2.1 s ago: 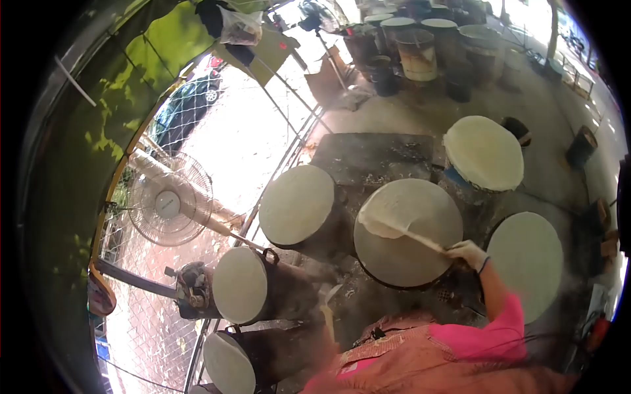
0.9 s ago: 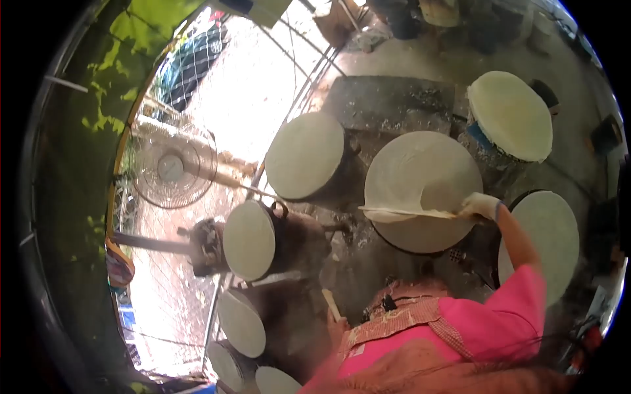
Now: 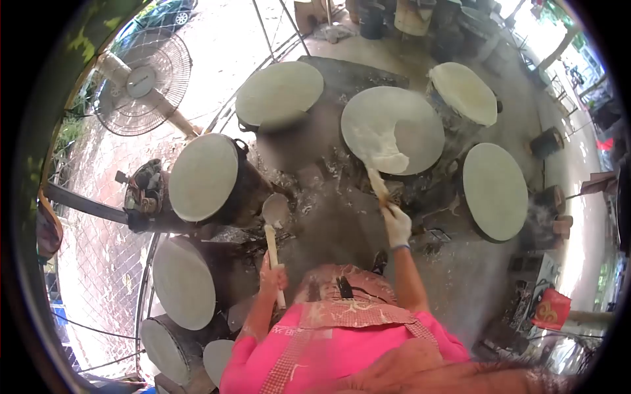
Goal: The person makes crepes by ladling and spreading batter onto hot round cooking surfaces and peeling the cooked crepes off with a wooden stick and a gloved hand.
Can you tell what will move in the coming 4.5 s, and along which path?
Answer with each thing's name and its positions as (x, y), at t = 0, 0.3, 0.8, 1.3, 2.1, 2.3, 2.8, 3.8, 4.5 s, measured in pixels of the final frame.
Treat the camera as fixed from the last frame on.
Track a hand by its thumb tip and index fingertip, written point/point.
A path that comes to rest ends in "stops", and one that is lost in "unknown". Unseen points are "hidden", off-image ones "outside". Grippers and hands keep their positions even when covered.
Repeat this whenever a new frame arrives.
long flat wooden stick: (376, 181) (413, 180) (404, 169) (416, 184) (415, 139) (447, 135) (433, 146) (348, 158) (238, 221)
ladle with wooden handle: (272, 241) (267, 250) (287, 247) (315, 238) (331, 231) (311, 232) (304, 221) (313, 184) (240, 286)
left hand: (284, 267)/(272, 248) (270, 284)/(271, 274) (284, 281)/(284, 290) (308, 264)/(307, 272) (321, 259)/(316, 267) (314, 252)/(309, 260) (306, 236)/(301, 244) (316, 199)/(316, 200) (261, 291)/(255, 286)
right hand: (386, 208)/(387, 204) (411, 215)/(414, 214) (405, 192)/(408, 191) (427, 204)/(429, 207) (427, 158)/(428, 159) (439, 169)/(436, 169) (438, 162)/(439, 163) (384, 199)/(391, 194) (283, 200)/(285, 195)

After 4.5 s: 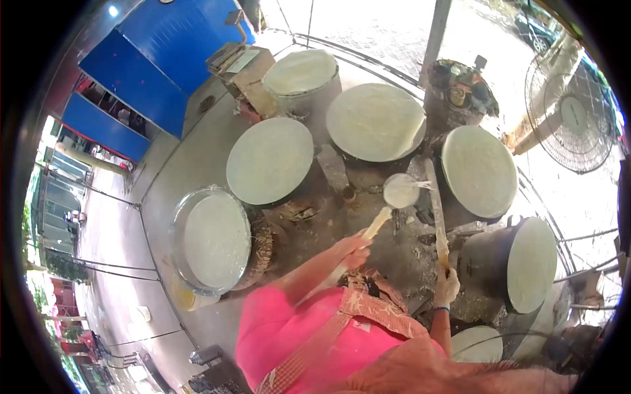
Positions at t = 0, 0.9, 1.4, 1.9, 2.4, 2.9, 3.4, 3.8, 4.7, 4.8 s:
long flat wooden stick: (437, 215) (392, 115) (386, 124) (378, 136) (357, 126) (372, 137) (362, 147) (421, 168) (443, 40) (408, 29)
ladle with wooden handle: (381, 220) (361, 107) (343, 118) (330, 122) (304, 132) (283, 172) (289, 198) (333, 211) (321, 219) (304, 224)
thin round crepe: (479, 171) (479, 171) (479, 171) (479, 171) (479, 171) (479, 171) (479, 171) (479, 171) (502, 93) (478, 85)
left hand: (372, 245)/(377, 233) (364, 115)/(359, 116) (351, 128)/(345, 123) (339, 133)/(333, 128) (308, 141)/(304, 146) (282, 185)/(277, 192) (287, 209)/(284, 214) (319, 229)/(317, 234) (316, 238)/(310, 250) (300, 242)/(295, 254)
right hand: (445, 269)/(448, 270) (405, 148)/(404, 144) (396, 146)/(399, 150) (388, 153)/(394, 158) (380, 170)/(379, 165) (389, 161)/(393, 163) (382, 184)/(387, 181) (437, 204)/(446, 203) (495, 58)/(496, 57) (459, 40)/(461, 41)

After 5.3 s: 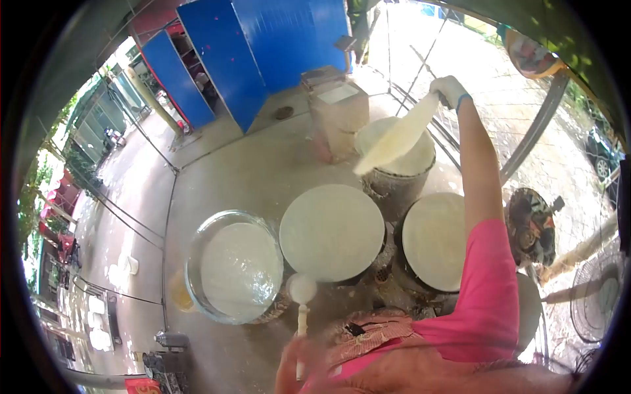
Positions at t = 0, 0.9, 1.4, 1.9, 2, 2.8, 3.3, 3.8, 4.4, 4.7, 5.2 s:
long flat wooden stick: (425, 65) (407, 130) (260, 274) (237, 286) (229, 275) (250, 263) (447, 380) (519, 362) (528, 325) (526, 321) (526, 352)
ladle with wooden handle: (302, 318) (296, 295) (238, 306) (188, 292) (157, 279) (180, 264) (448, 358) (521, 319) (520, 294) (479, 304) (475, 304)
left hand: (302, 328)/(301, 340) (298, 312)/(305, 307) (243, 312)/(245, 310) (192, 296)/(192, 301) (163, 289)/(163, 292) (186, 295)/(184, 294) (438, 356)/(443, 363) (513, 326)/(524, 311) (504, 305)/(516, 291) (457, 314)/(471, 302) (452, 317)/(466, 306)
right hand: (434, 89)/(435, 93) (418, 156)/(423, 153) (280, 264)/(285, 257) (259, 303)/(268, 296) (245, 291)/(252, 282) (292, 318)/(298, 320) outside (498, 391)/(499, 389) (514, 351)/(514, 350) (510, 348)/(509, 346) (515, 364)/(513, 361)

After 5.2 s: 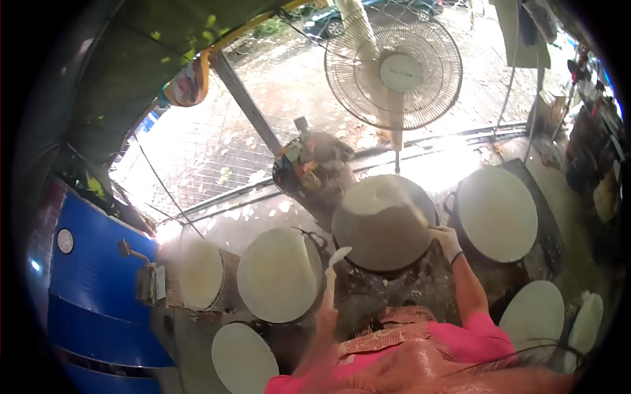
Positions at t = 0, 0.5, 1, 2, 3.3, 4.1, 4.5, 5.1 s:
long flat wooden stick: (418, 216) (382, 214) (384, 231) (374, 211) (420, 276) (426, 206) (403, 235) (419, 233)
ladle with wooden handle: (330, 280) (336, 282) (335, 297) (335, 323) (308, 372) (359, 337) (346, 342) (332, 333)
left hand: (333, 309)/(327, 291) (345, 310)/(335, 295) (350, 324)/(338, 312) (354, 348)/(338, 337) (321, 391)/outside (362, 356)/(359, 364) (350, 357)/(348, 365) (341, 326)/(341, 334)
right hand: (426, 234)/(423, 233) (421, 229)/(420, 229) (428, 227)/(424, 226) (426, 210)/(424, 212) (420, 293)/(424, 292) (442, 235)/(442, 235) (424, 251)/(423, 248) (432, 246)/(436, 247)

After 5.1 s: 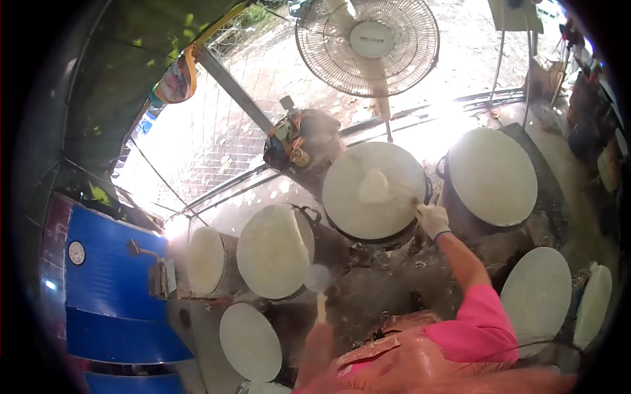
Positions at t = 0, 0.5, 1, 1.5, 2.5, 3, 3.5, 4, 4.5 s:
long flat wooden stick: (406, 197) (434, 213) (343, 246) (302, 310) (187, 281) (160, 284) (283, 292) (270, 259) (273, 268)
ladle with wooden handle: (320, 303) (339, 244) (320, 297) (321, 379) outside outside outside (273, 374) (238, 318)
thin round crepe with folded edge: (275, 251) (275, 251) (275, 251) (275, 251) (220, 242) (192, 245) (271, 245) stops
left hand: (330, 295)/(330, 304) (354, 252)/(346, 246) (324, 309)/(325, 310) (329, 386)/(335, 392) outside outside outside (282, 382)/(285, 386) (243, 323)/(247, 333)
right hand: (421, 210)/(426, 211) (441, 238)/(447, 238) (395, 281)/(394, 269) (327, 269)/(317, 265) (181, 247)/(181, 244) (155, 245)/(154, 244) (285, 247)/(277, 248) (294, 261)/(295, 256) (296, 274)/(300, 268)

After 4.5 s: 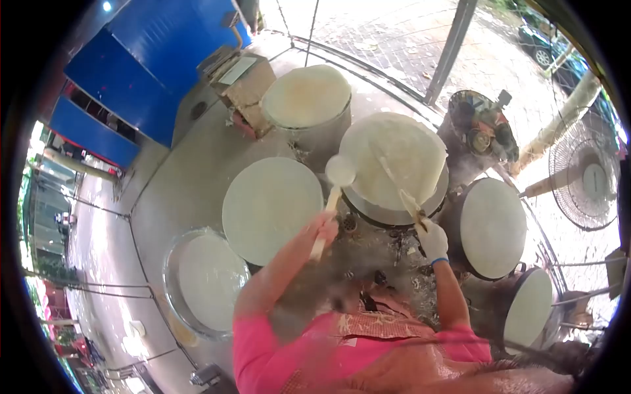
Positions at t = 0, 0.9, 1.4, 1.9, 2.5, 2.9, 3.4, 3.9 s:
long flat wooden stick: (402, 193) (380, 183) (395, 186) (401, 231) (483, 389) outside outside outside
ladle with wooden handle: (332, 202) (344, 162) (290, 191) (338, 251) (449, 330) (459, 346) (462, 334) (452, 377)
left hand: (331, 212)/(325, 226) (350, 166)/(346, 172) (286, 207)/(288, 211) (326, 262)/(315, 270) (436, 329)/(429, 330) (453, 338)/(452, 335) (454, 328)/(452, 323) (442, 376)/(438, 380)
right hand: (420, 224)/(423, 221) (398, 218)/(402, 218) (404, 216)/(406, 215) (414, 278)/(415, 271) outside outside outside outside

